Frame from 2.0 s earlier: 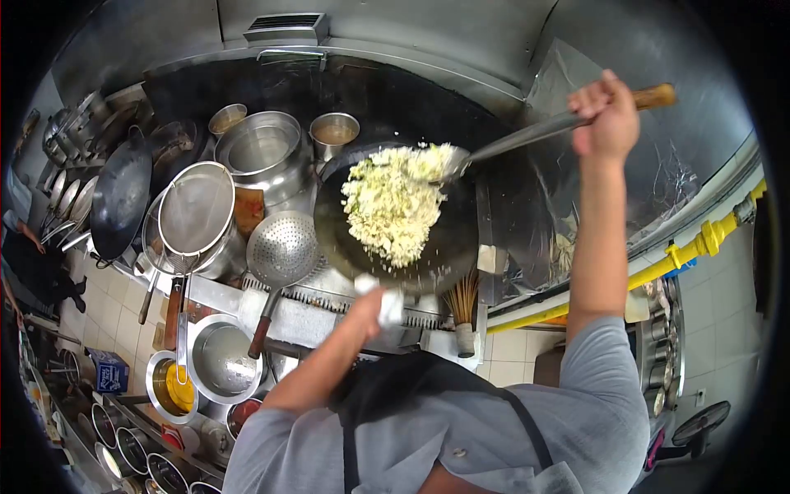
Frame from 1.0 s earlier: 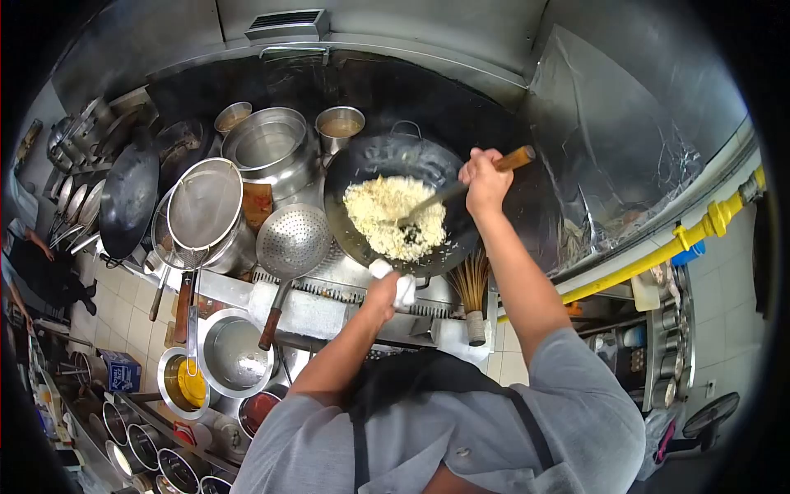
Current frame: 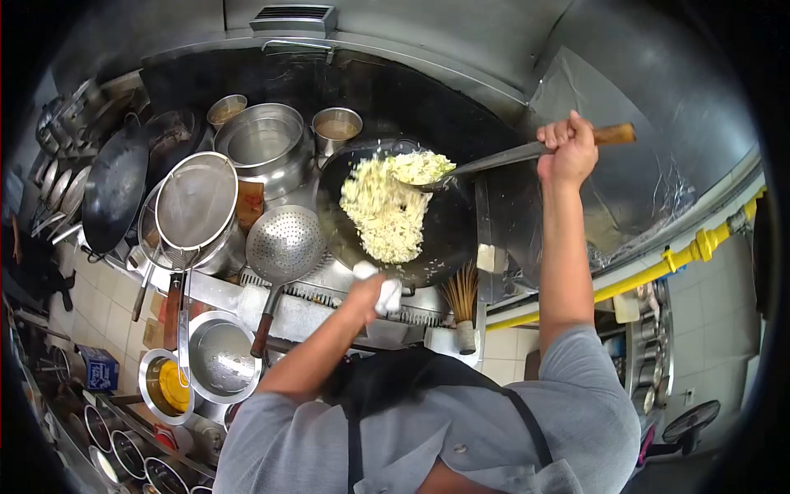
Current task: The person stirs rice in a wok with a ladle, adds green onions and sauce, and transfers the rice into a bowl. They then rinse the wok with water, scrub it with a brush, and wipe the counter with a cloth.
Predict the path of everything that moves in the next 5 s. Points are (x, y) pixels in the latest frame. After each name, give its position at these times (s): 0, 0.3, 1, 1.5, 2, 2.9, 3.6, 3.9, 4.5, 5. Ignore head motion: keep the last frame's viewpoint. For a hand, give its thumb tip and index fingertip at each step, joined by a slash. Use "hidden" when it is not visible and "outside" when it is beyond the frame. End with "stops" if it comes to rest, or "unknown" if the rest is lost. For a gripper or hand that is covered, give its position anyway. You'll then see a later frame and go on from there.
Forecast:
black wok: (397, 212) (394, 202) (388, 202) (393, 206) (393, 206) (393, 202) (391, 239) (398, 230) (399, 211) (399, 222)
metal ladle with wooden handle: (509, 157) (453, 171) (442, 149) (446, 166) (470, 184) (445, 156) (510, 195) (477, 194) (466, 219) (471, 197)
white cloth: (385, 290) (385, 272) (383, 278) (348, 384) (392, 375) (374, 281) (380, 352) (393, 326) (398, 290) (387, 312)
egg fried rice: (389, 206) (380, 203) (375, 208) (385, 213) (384, 222) (387, 203) (400, 202) (395, 210) (400, 220) (397, 213)
left hand: (387, 274)/(391, 277) (384, 258)/(387, 261) (387, 257)/(392, 267) (358, 373)/(361, 377) (385, 365)/(398, 361) (371, 262)/(385, 269) (378, 314)/(388, 315) (392, 310)/(398, 312) (398, 274)/(405, 277) (386, 297)/(393, 300)
right hand: (572, 114)/(571, 134) (470, 112)/(478, 126) (460, 102)/(464, 112) (471, 125)/(479, 136) (492, 128)/(498, 137) (466, 118)/(472, 130) (544, 144)/(549, 160) (507, 153)/(512, 171) (482, 187)/(487, 201) (495, 159)/(500, 176)

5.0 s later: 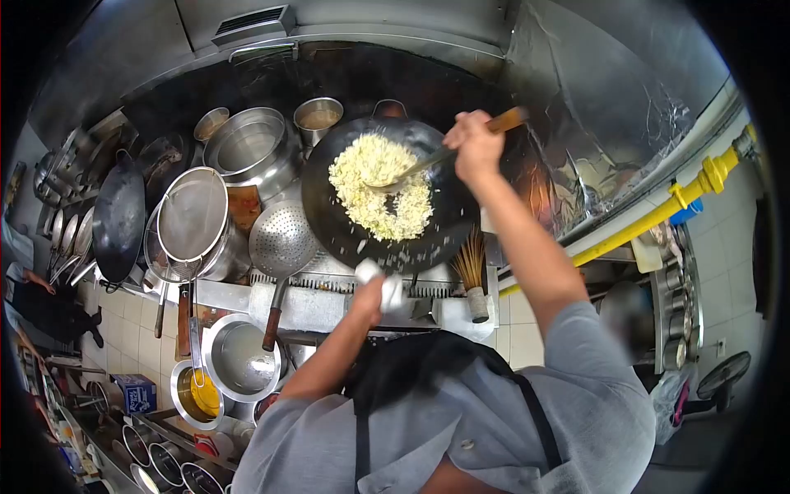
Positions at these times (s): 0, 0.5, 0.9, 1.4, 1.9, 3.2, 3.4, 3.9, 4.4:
black wok: (390, 196) (390, 208) (388, 201) (387, 188) (387, 203) (384, 179) stops
metal ladle with wooden handle: (442, 156) (466, 166) (453, 183) (429, 173) (442, 129) (401, 118) (416, 130) (434, 162) (423, 130)
white cloth: (388, 288) (392, 316) (391, 298) (387, 270) (387, 309) (386, 252) stops
egg fried rice: (381, 188) (382, 185) (379, 192) (380, 196) (377, 181) (370, 176) (373, 176) (367, 172) (364, 167)
left hand: (384, 273)/(392, 276) (389, 292)/(396, 288) (391, 281)/(398, 281) (385, 254)/(394, 257) (381, 279)/(389, 276) (381, 237)/(390, 239) stops
right hand: (460, 113)/(468, 128) (497, 118)/(508, 139) (474, 135)/(486, 153) (451, 140)/(458, 151) (480, 78)/(489, 92) (402, 66)/(411, 75) (413, 72)/(423, 81) (444, 126)/(453, 136) (434, 89)/(441, 100)

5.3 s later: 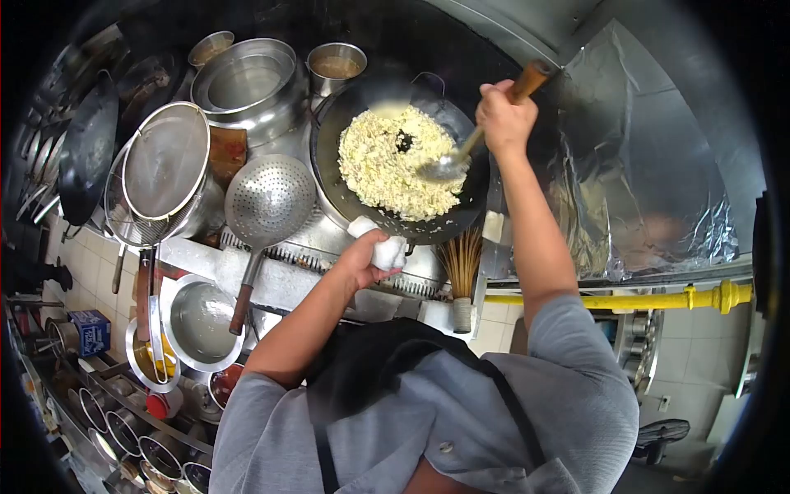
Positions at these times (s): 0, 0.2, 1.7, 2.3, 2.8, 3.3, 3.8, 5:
black wok: (400, 161) (400, 159) (406, 171) (405, 189) (404, 174) (402, 201) (403, 165) (399, 157)
metal ladle with wooden handle: (478, 133) (456, 136) (475, 181) (512, 203) (474, 174) (519, 193) (545, 142) (451, 114)
white cloth: (385, 249) (386, 249) (390, 265) (378, 302) (391, 266) (368, 327) (382, 250) (384, 246)
egg fried rice: (399, 163) (409, 163) (395, 183) (396, 176) (393, 183) (400, 175) (394, 162) (401, 172)
left hand: (386, 232)/(393, 236) (393, 229)/(401, 233) (390, 250)/(397, 253) (380, 281)/(391, 285) (389, 251)/(396, 253) (371, 288)/(381, 288) (383, 232)/(393, 236) (387, 227)/(392, 230)
right hand: (483, 80)/(493, 93) (493, 101)/(498, 117) (503, 139)/(508, 158) (556, 157)/(560, 179) (502, 140)/(508, 160) (560, 154)/(565, 176) (614, 107)/(610, 127) (470, 59)/(475, 71)

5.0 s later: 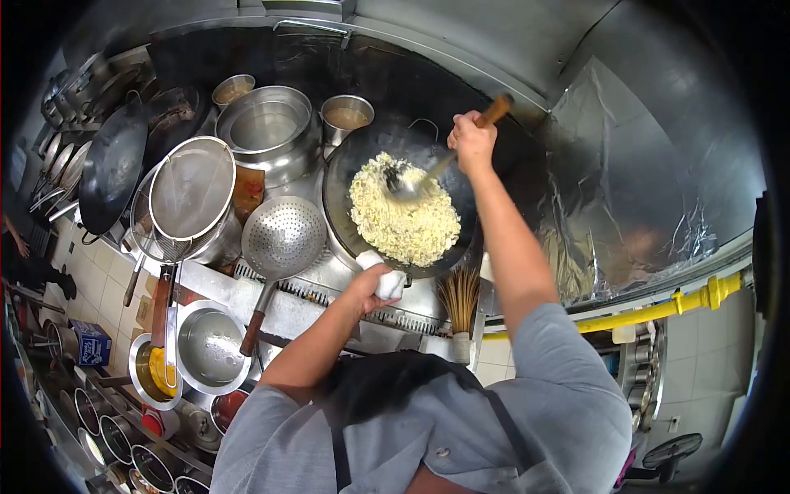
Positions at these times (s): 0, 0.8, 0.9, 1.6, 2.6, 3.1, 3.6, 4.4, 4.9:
black wok: (402, 201) (411, 217) (409, 217) (406, 216) (407, 228) (404, 217) (397, 232) (400, 204) (401, 203)
metal ladle with wooden handle: (446, 162) (480, 228) (474, 212) (467, 224) (481, 245) (462, 214) (504, 182) (449, 176) (451, 153)
white cloth: (388, 282) (398, 302) (394, 300) (388, 297) (386, 320) (387, 303) (381, 341) (389, 282) (388, 283)
egg fried rice: (404, 214) (405, 246) (405, 231) (393, 233) (396, 222) (396, 218) (401, 206) (391, 209) (395, 209)
left hand: (391, 264)/(396, 267) (399, 283)/(409, 288) (395, 292)/(402, 296) (389, 282)/(397, 284) (390, 305)/(398, 307) (388, 289)/(395, 291) (385, 308)/(391, 304) (392, 264)/(397, 268) (390, 265)/(396, 268)
right hand: (461, 112)/(465, 123) (510, 181)/(515, 194) (507, 174)/(513, 186) (498, 188)/(505, 204) (523, 202)/(525, 218) (495, 191)/(499, 200) (560, 137)/(560, 154) (469, 135)/(474, 144) (456, 116)/(463, 127)

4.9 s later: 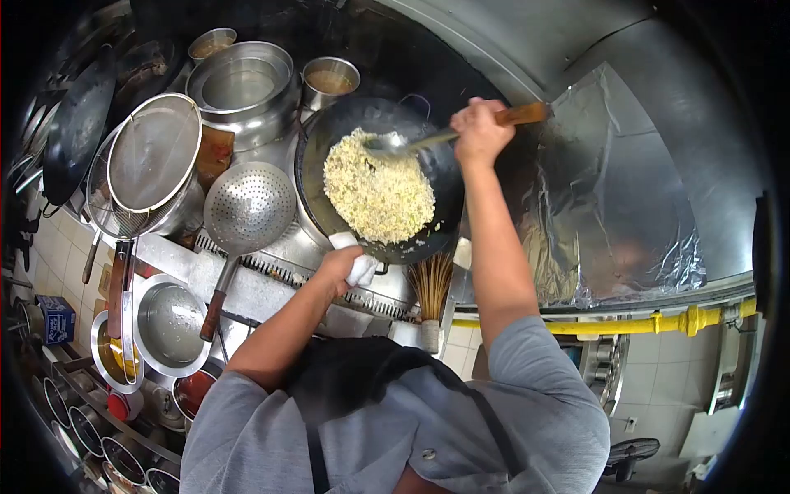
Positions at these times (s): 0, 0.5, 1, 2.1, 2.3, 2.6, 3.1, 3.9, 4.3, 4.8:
black wok: (381, 180) (384, 181) (391, 208) (378, 204) (383, 200) (373, 214) (392, 203) (394, 207) (390, 202) (391, 198)
metal ladle with wooden handle: (448, 135) (451, 158) (481, 192) (465, 199) (458, 230) (456, 285) (431, 252) (550, 241) (441, 304) (449, 283)
white cloth: (359, 266) (360, 264) (364, 312) (350, 308) (358, 298) (333, 340) (357, 295) (361, 298) (363, 283) (366, 285)
egg fried rice: (378, 189) (381, 189) (388, 197) (375, 192) (372, 207) (380, 182) (385, 209) (389, 195) stops
left hand: (363, 246)/(370, 250) (370, 244)/(375, 251) (365, 296)/(369, 297) (349, 293)/(353, 292) (364, 284)/(370, 287) (339, 319)/(342, 305) (357, 281)/(364, 284) (362, 282)/(370, 284) (367, 265)/(374, 267) (366, 267)/(374, 272)
right hand: (461, 95)/(467, 109) (478, 126)/(481, 138) (520, 160)/(523, 176) (499, 167)/(501, 183) (495, 195)/(500, 207) (497, 328)/(473, 295) (448, 301)/(452, 281) (550, 312)/(552, 276) (467, 324)/(452, 326) (473, 338)/(479, 302)

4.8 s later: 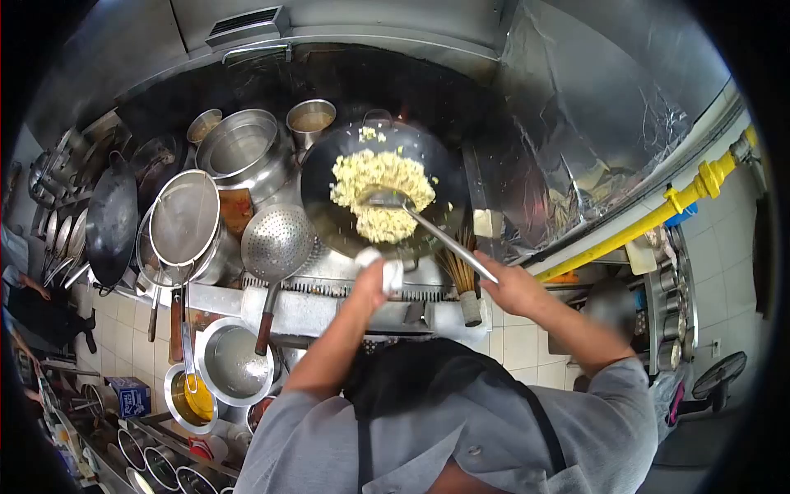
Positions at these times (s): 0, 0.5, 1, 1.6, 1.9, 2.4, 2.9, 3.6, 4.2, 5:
black wok: (384, 191) (388, 211) (379, 220) (367, 209) (376, 207) (378, 197) (373, 196) (378, 200) (382, 210) (412, 266)
metal ladle with wooden handle: (447, 240) (449, 233) (442, 214) (430, 277) (425, 236) (421, 249) (429, 275) (420, 240) (425, 244) (464, 347)
white cloth: (389, 273) (396, 308) (379, 323) (376, 280) (380, 305) (371, 274) (374, 271) (365, 291) (365, 305) (351, 350)
egg fried rice: (381, 193) (382, 179) (371, 177) (361, 209) (376, 190) (375, 192) (365, 215) (371, 188) (375, 188) (400, 266)
left hand: (383, 257)/(392, 260) (393, 290)/(395, 285) (375, 295)/(379, 287) (372, 258)/(378, 258) (375, 289)/(378, 284) (374, 264)/(381, 263) (375, 253)/(381, 258) (369, 276)/(375, 277) (367, 289)/(371, 291) (360, 331)/(367, 336)
right hand: (488, 284)/(483, 249) (485, 283)/(483, 252) (475, 259)/(475, 225) (456, 311)/(454, 282) (443, 287)/(447, 256) (443, 286)/(445, 257) (457, 318)/(457, 285) (449, 286)/(450, 253) (452, 290)/(454, 259) (480, 356)/(471, 364)

